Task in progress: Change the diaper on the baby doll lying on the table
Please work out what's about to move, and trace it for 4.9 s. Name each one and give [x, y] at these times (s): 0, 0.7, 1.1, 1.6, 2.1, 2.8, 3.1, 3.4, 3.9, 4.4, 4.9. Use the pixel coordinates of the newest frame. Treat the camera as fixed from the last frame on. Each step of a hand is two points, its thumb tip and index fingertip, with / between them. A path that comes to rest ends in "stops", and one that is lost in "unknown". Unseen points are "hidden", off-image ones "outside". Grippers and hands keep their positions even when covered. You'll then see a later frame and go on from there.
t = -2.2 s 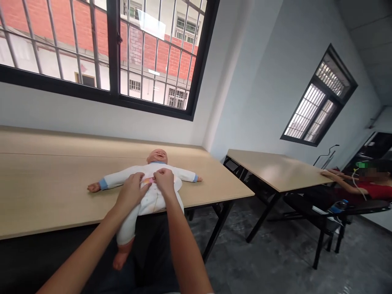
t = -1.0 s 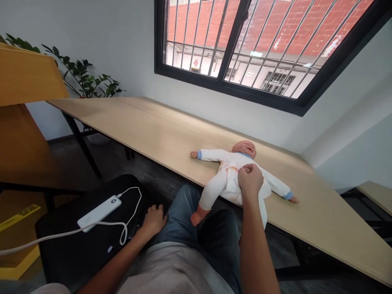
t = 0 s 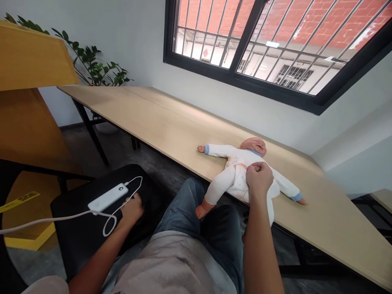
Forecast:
white printed diaper: [241, 180] [241, 181] [241, 181] [241, 181] [241, 181] [240, 182] [239, 182] [242, 180] [248, 173] [253, 178] [266, 176]
left hand: [142, 205]/[136, 197] [141, 209]/[132, 193] stops
right hand: [253, 170]/[252, 168] [253, 170]/[252, 168] [253, 170]/[252, 167] [253, 170]/[252, 167] [253, 170]/[252, 168] [254, 170]/[252, 168] [254, 169]/[252, 168] [255, 169]/[253, 168] [260, 165]/[261, 166] [281, 183]/[278, 184] [287, 176]/[287, 178]

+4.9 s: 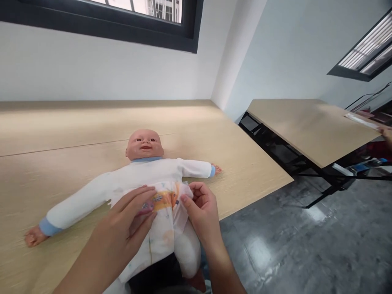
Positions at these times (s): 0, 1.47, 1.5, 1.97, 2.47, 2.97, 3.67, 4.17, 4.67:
white printed diaper: [157, 226] [150, 232] [150, 231] [149, 232] [144, 234] [144, 236] [142, 235] [144, 239] [126, 237]
left hand: [155, 209]/[158, 188] [183, 189]/[179, 198] [183, 188]/[179, 198] [181, 188]/[175, 196] [181, 187]/[175, 195] [181, 183]/[175, 191] [164, 184]/[171, 170] [173, 175]/[174, 168] [99, 232]/[96, 205]
right hand: [183, 193]/[187, 188] [188, 185]/[184, 185] [188, 185]/[184, 185] [185, 186]/[182, 182] [186, 187]/[186, 191] [191, 189]/[193, 194] [174, 194]/[177, 197] [149, 208]/[146, 210] [149, 228]/[153, 196]

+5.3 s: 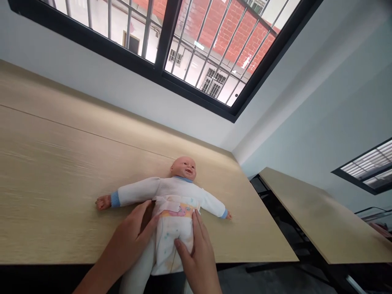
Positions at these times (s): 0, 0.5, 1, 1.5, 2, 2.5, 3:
baby doll in white onesie: [176, 204] [177, 206] [176, 184] [176, 179] stops
white printed diaper: [173, 232] [176, 231] [176, 199] [177, 195] [177, 194] [178, 200] [175, 209]
left hand: [159, 217]/[157, 200] [163, 248]/[157, 209] [161, 206]/[158, 187] [166, 201]/[163, 190] unknown
right hand: [181, 240]/[193, 213] [188, 249]/[201, 224] [188, 205]/[191, 196] [192, 204]/[193, 196] [188, 203]/[189, 191] [187, 211]/[190, 196] [177, 242]/[173, 228]

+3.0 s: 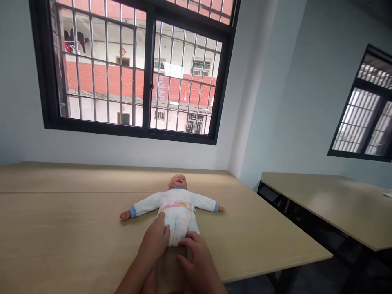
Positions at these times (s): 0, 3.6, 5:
white printed diaper: [176, 222] [176, 222] [174, 233]
left hand: [166, 224]/[168, 213] [170, 245]/[169, 238] [164, 207]/[164, 213]
right hand: [183, 259]/[177, 245] [181, 259]/[194, 277] [185, 212]/[189, 214]

